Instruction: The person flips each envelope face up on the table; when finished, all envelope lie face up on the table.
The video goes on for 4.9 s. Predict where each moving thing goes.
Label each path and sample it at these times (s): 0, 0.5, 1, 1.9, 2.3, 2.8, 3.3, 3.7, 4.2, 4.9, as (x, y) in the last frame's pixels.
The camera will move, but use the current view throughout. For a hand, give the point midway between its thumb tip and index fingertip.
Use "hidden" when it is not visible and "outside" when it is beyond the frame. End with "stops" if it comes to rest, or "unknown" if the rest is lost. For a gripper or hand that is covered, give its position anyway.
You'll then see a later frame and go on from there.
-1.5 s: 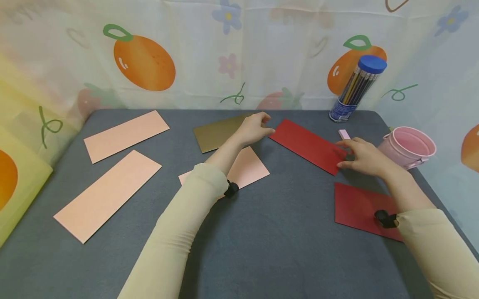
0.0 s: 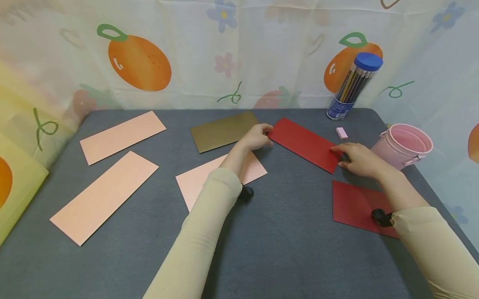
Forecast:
red envelope: (304, 145) (304, 144) (303, 145) (313, 131) (316, 130) (315, 127) (312, 127) (309, 127) (307, 131) (305, 130)
left hand: (269, 135) (265, 135) (266, 135) (271, 119) (273, 121) (271, 131) (271, 131) (271, 134) stops
right hand: (329, 156) (329, 156) (329, 156) (338, 140) (344, 134) (344, 130) (340, 134) (338, 134) (335, 138) (333, 136)

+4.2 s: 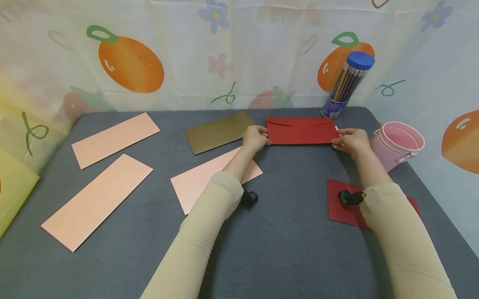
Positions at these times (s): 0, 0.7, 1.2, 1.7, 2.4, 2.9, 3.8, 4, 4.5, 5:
left hand: (265, 137) (262, 135) (261, 137) (260, 136) (260, 136) (272, 132) (331, 175) (335, 182) (332, 188) (330, 191)
right hand: (329, 137) (327, 135) (325, 136) (324, 136) (322, 136) (327, 128) (369, 172) (379, 181) (394, 192) (400, 202)

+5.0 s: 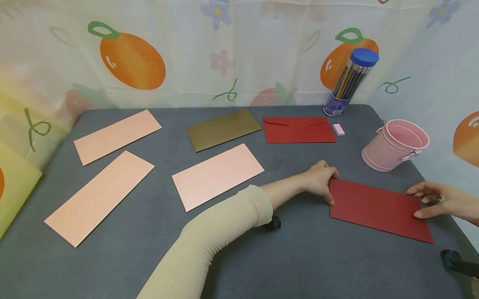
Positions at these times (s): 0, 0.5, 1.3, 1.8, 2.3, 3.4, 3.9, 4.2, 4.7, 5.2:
red envelope: (379, 209) (378, 210) (377, 208) (377, 206) (377, 191) (359, 168) (354, 164) (347, 160) (339, 154) (331, 156)
left hand: (332, 189) (330, 190) (329, 188) (330, 181) (328, 172) (308, 157) (301, 153) (296, 145) (291, 142) (286, 147)
right hand: (403, 201) (402, 205) (399, 204) (402, 197) (410, 189) (396, 186) (387, 180) (379, 176) (374, 165) (366, 161)

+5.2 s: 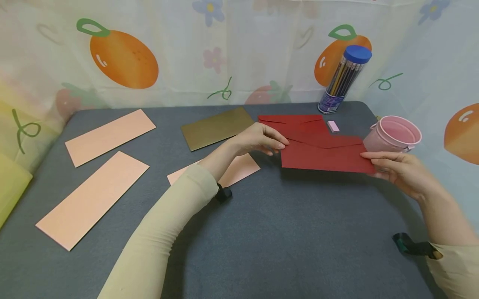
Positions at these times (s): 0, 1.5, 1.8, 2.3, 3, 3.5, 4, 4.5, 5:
red envelope: (326, 153) (305, 161) stops
left hand: (281, 145) (268, 152) (268, 152) (268, 152) (268, 149) (261, 133) (213, 117) (177, 121) (177, 132)
right hand: (361, 158) (334, 162) (334, 163) (333, 165) (335, 162) (308, 142) (281, 129) (260, 120) (249, 119)

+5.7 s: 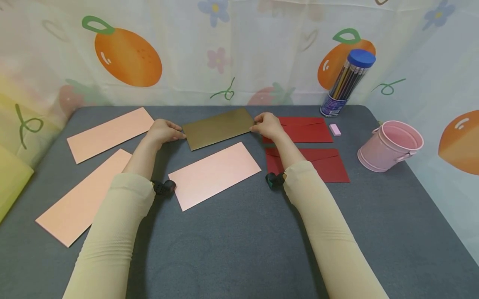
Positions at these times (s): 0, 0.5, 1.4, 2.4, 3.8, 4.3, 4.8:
olive-gold envelope: (219, 129) (218, 128) (218, 122) (220, 111) (218, 120) (216, 117) (215, 121)
left hand: (180, 133) (180, 131) (181, 130) (182, 121) (180, 119) (178, 122) (179, 129)
right hand: (248, 125) (248, 126) (250, 123) (254, 116) (251, 113) (247, 118) (244, 123)

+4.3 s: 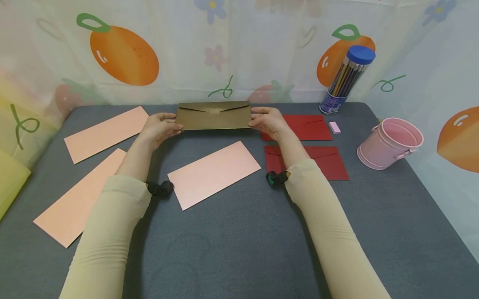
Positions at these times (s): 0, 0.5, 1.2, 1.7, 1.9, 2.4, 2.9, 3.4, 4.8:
left hand: (176, 121) (177, 128) (177, 128) (178, 129) (178, 129) (178, 129) (178, 128) (183, 135) (186, 169)
right hand: (246, 116) (243, 122) (244, 126) (244, 124) (244, 124) (243, 124) (243, 122) (247, 123) (246, 153)

